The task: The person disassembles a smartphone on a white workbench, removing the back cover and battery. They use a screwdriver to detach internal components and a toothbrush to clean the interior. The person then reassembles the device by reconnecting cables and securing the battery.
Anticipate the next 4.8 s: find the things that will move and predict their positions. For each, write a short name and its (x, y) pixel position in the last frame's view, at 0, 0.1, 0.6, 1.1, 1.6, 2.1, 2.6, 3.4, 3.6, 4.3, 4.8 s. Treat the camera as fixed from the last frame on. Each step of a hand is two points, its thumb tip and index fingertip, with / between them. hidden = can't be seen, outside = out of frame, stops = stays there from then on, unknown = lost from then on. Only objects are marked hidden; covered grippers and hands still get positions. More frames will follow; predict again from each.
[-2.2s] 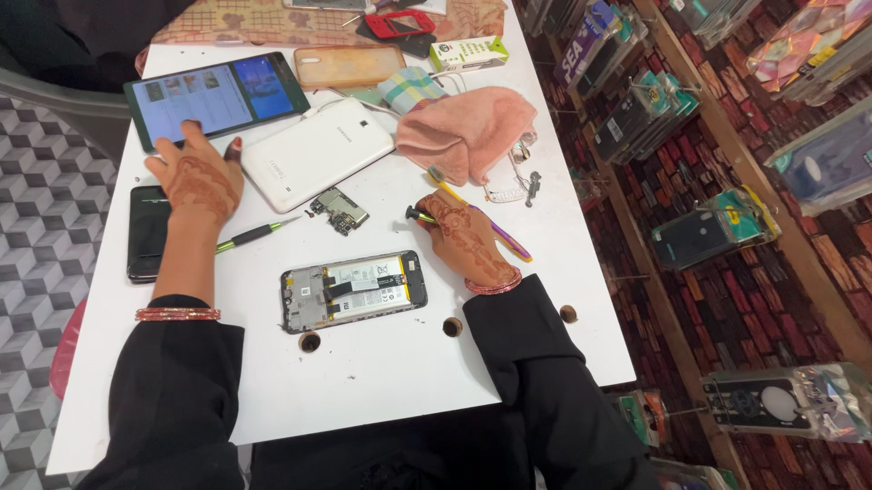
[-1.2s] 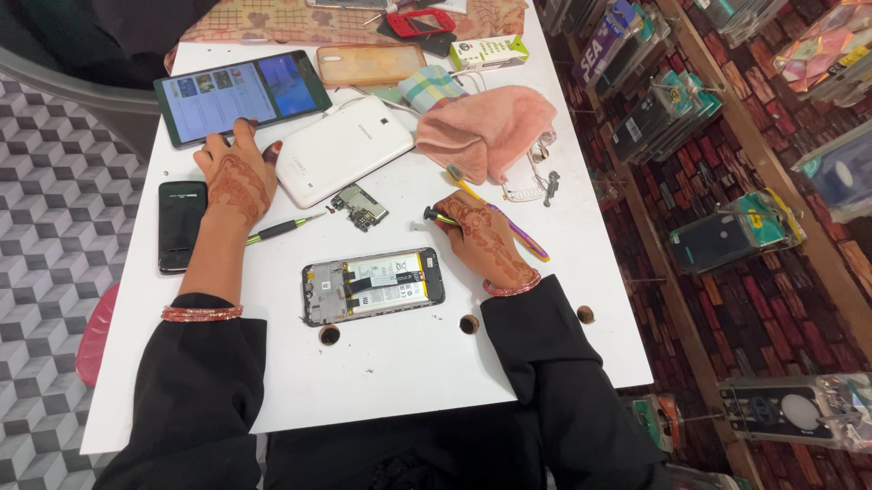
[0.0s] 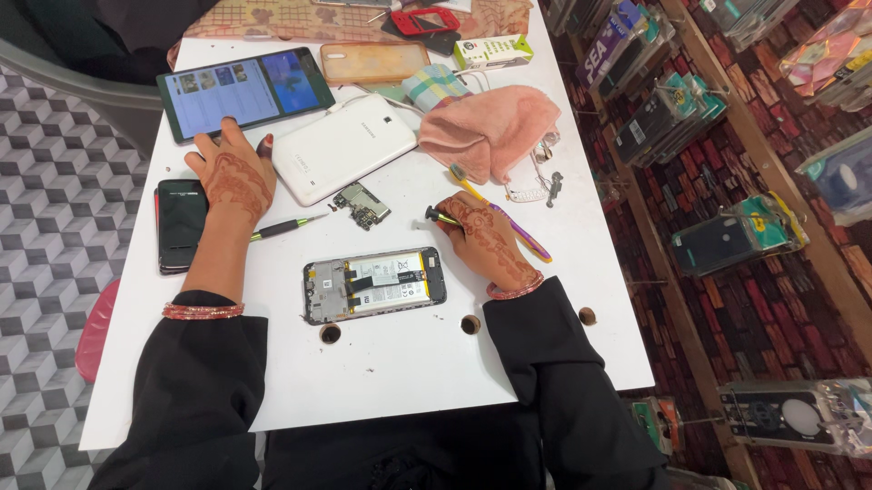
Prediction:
left hand: (268, 146)/(231, 130) (269, 144)/(232, 129) (270, 144)/(233, 129) (271, 145)/(232, 136) (272, 146)/(222, 127) (244, 147)/(202, 128) (367, 182)/(354, 181) (435, 285)/(417, 240) (428, 286)/(418, 245) stops

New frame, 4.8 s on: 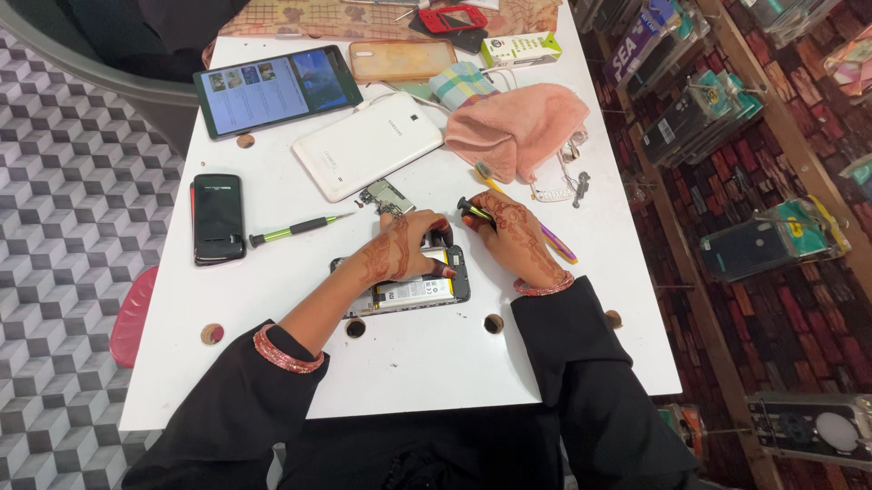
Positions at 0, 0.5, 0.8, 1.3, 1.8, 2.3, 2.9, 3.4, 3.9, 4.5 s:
green and black precision screwdriver: (478, 211) (479, 210) (479, 210) (479, 210) (479, 210) (482, 209) (474, 232) stops
right hand: (480, 224)/(471, 210) (483, 223)/(471, 207) (483, 224)/(471, 206) (485, 224)/(471, 209) (482, 222)/(471, 210) (483, 221)/(476, 207) (479, 241)/(461, 230) stops

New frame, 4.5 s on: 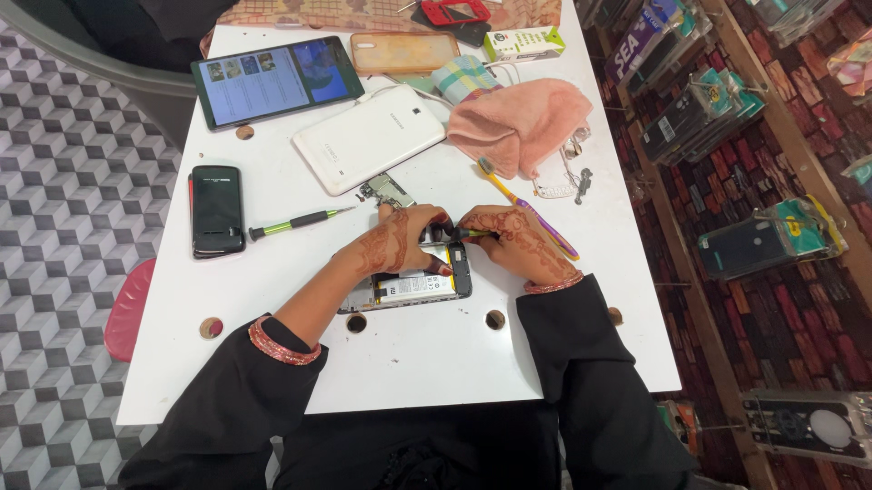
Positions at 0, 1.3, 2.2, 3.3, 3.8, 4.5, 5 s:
green and black precision screwdriver: (473, 233) (475, 235) (500, 203) (485, 204) (478, 209) stops
left hand: (450, 278)/(444, 229) (452, 277)/(447, 230) (469, 274)/(446, 236) stops
right hand: (477, 240)/(460, 229) (479, 242)/(461, 230) (513, 189)/(529, 168) (500, 193)/(512, 169) (484, 217)/(493, 187) (467, 224)/(478, 193) (459, 228)/(491, 194)

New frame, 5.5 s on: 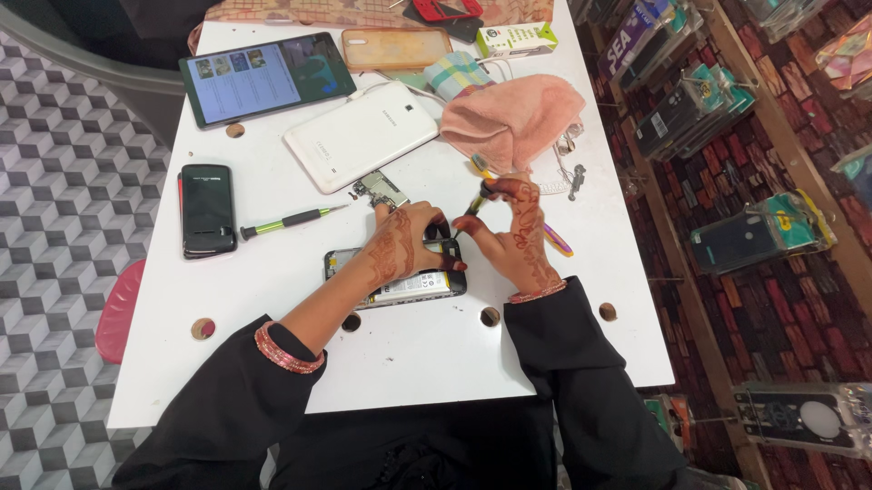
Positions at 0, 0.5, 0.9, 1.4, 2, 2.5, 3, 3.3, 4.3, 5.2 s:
green and black precision screwdriver: (473, 207) (470, 208) (476, 208) (466, 209) (474, 211) (465, 208) (477, 218) (510, 193) (494, 180) (473, 193)
left hand: (463, 277)/(441, 240) (465, 278)/(443, 239) (465, 277)/(442, 239) (465, 273)/(448, 228) (464, 270)/(453, 233) (462, 272)/(450, 231) (464, 282)/(453, 234) (433, 214)/(426, 196) (425, 223)/(440, 218) (423, 216)/(443, 218)
right hand: (460, 222)/(494, 188) (477, 207)/(476, 205) (461, 218)/(493, 188) (472, 220)/(477, 197) (448, 226)/(487, 194) (460, 221)/(471, 187) (448, 219)/(483, 205) (508, 175)/(554, 155) (481, 184)/(492, 159) (464, 202)/(466, 187)

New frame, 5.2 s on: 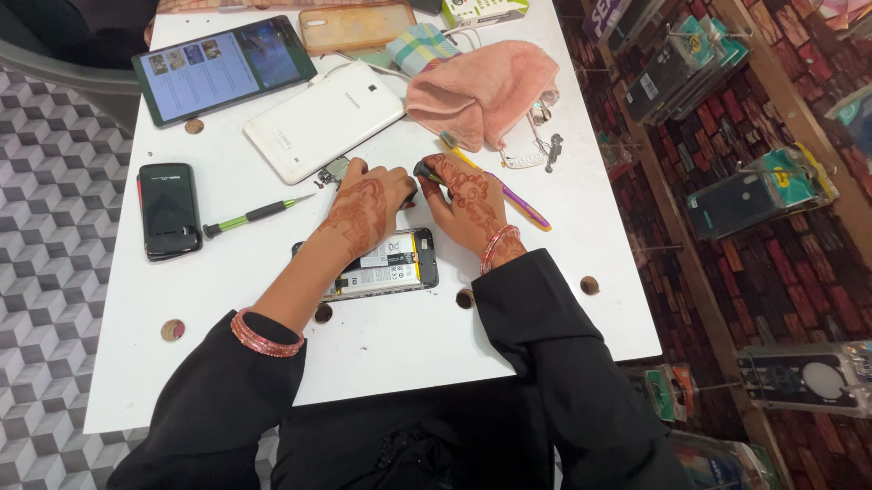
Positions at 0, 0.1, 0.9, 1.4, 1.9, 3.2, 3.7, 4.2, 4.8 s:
green and black precision screwdriver: (432, 173) (431, 173) (439, 193) (438, 181) (444, 178) (447, 187) stops
opened smartphone with exposed battery: (365, 265) (365, 265) (365, 265) (365, 265) (362, 264) (367, 236) (368, 240) stops
left hand: (388, 202)/(409, 202) (388, 205)/(408, 198) (405, 182)/(408, 183) (406, 185)/(413, 180) (416, 304)/(416, 217) (424, 266)/(414, 197) (424, 270)/(417, 206) (434, 260)/(417, 202) (432, 280)/(400, 204)
right hand: (424, 183)/(425, 168) (423, 182)/(425, 167) (422, 192)/(420, 181) (433, 183)/(425, 167) (447, 188)/(436, 169) (451, 197)/(436, 183) (442, 197)/(438, 187) (448, 196)/(435, 181) (440, 196)/(431, 183)

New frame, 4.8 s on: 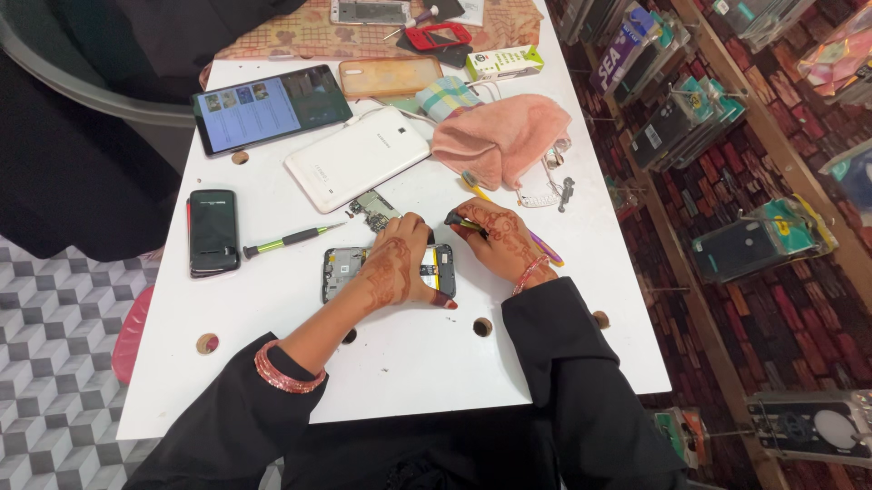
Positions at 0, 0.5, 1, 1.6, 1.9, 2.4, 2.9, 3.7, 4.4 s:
green and black precision screwdriver: (469, 225) (468, 223) (470, 221) (469, 222) (472, 223) (480, 225) (479, 240) (470, 247) (469, 251)
left hand: (450, 312)/(422, 238) (448, 315)/(420, 242) (447, 303)/(432, 240) (444, 271)/(427, 237) (445, 272)/(430, 241) (455, 282)/(440, 236) (440, 300)/(434, 235) stops
right hand: (462, 232)/(454, 220) (465, 234)/(457, 221) (470, 230)/(459, 216) (453, 235)/(453, 215) (452, 241)/(454, 218) (456, 242)/(460, 220) (458, 262)/(462, 242) (457, 262)/(457, 251) (454, 268)/(458, 253)

